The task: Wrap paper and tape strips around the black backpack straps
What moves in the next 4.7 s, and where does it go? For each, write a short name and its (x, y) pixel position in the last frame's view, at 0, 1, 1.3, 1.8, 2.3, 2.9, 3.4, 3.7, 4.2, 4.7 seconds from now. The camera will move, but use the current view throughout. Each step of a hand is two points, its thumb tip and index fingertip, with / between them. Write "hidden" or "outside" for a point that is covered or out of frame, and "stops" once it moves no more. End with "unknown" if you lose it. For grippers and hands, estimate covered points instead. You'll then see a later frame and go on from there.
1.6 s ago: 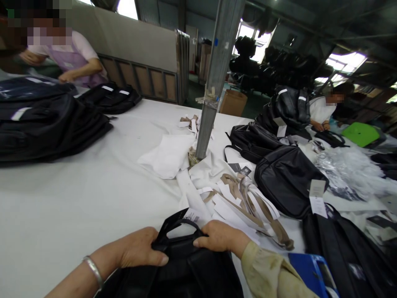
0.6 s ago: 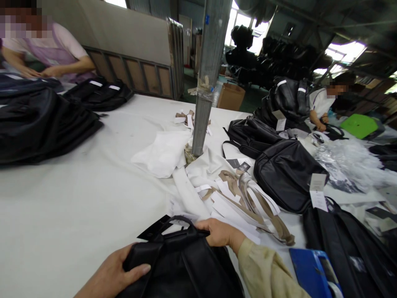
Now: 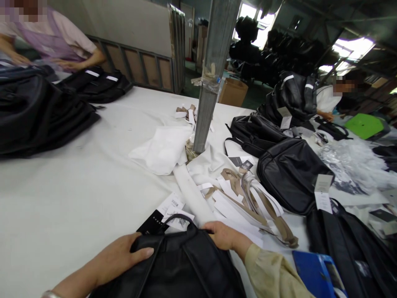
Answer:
black backpack: (174, 272) outside outside outside outside outside outside outside outside outside
left hand: (153, 248)/(148, 249) outside outside outside outside outside outside outside outside outside
right hand: (203, 240)/(200, 240) outside/(197, 292) outside outside unknown

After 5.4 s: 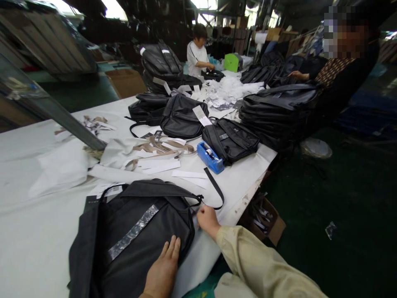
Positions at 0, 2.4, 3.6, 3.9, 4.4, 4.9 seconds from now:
black backpack: (131, 238) (130, 242) (117, 250) (117, 250) (112, 251) (107, 253)
left hand: (165, 260)/(179, 241) (143, 195)/(149, 194) (137, 197)/(147, 197) (137, 196)/(148, 197) (135, 196)/(146, 196) (118, 188)/(132, 185)
right hand: (198, 214)/(196, 217) (146, 184)/(144, 190) unknown

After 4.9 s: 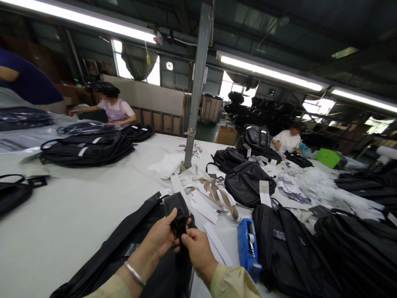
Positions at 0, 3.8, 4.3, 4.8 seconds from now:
black backpack: (140, 257) hidden (146, 259) (140, 269)
white and brown paper strip: hidden (215, 225) (186, 289) (183, 293)
right hand: (181, 240)/(178, 247) (222, 231)/(221, 236) (197, 282)/(199, 289) (176, 288)/(176, 289)

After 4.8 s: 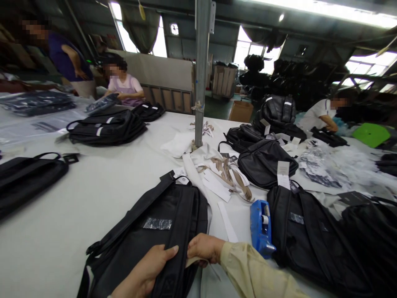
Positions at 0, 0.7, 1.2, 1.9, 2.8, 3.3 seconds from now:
black backpack: (152, 240) (150, 246) (148, 245) stops
white and brown paper strip: (194, 262) (192, 253) (176, 251) (173, 249) (162, 242) (167, 246)
left hand: (183, 247)/(180, 251) (177, 249)/(169, 230) (175, 252)/(171, 253) (174, 253)/(175, 263) (168, 244)/(172, 255) (168, 246)/(172, 258)
right hand: (187, 256)/(187, 258) (184, 232)/(178, 241) (177, 242)/(179, 227) (190, 247)/(189, 248) (164, 237)/(168, 227) (175, 244)/(169, 245)

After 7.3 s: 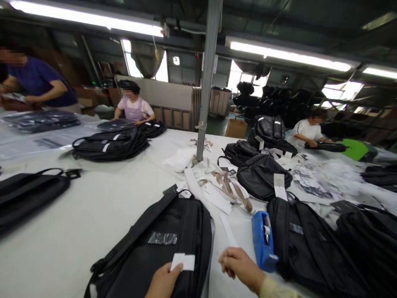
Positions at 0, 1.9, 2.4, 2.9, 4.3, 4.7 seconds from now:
black backpack: (158, 248) (162, 259) (156, 258) (165, 255) (181, 253) (179, 255)
white and brown paper strip: (183, 262) (218, 249) stops
left hand: (185, 264)/(186, 269) (120, 255)/(114, 254) (122, 246)/(131, 242) (161, 235)/(157, 235) (176, 256)/(171, 261) (174, 248)/(174, 251)
right hand: (222, 260)/(221, 266) (205, 265)/(211, 276) unknown

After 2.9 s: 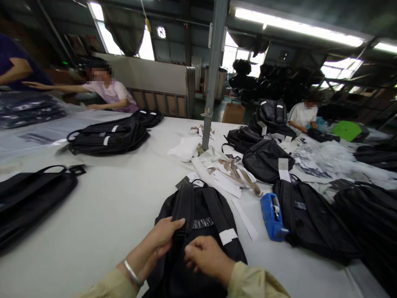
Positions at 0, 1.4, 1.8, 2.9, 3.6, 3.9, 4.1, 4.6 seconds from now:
black backpack: (195, 236) (209, 233) (207, 234) (211, 245) (211, 241) (213, 237) (213, 237) (211, 240)
left hand: (189, 220)/(184, 220) (205, 236)/(201, 240) (201, 229)/(201, 232) (190, 211)/(191, 212) (188, 194)/(191, 194) (188, 194)/(191, 196) (187, 193)/(192, 199) (183, 187)/(186, 188)
right hand: (188, 249)/(188, 256) (202, 250)/(200, 255) (196, 255)/(197, 263) (192, 253)/(191, 256) (186, 240)/(188, 248) (186, 225)/(184, 225) (186, 216)/(184, 217) (184, 260)/(191, 274)

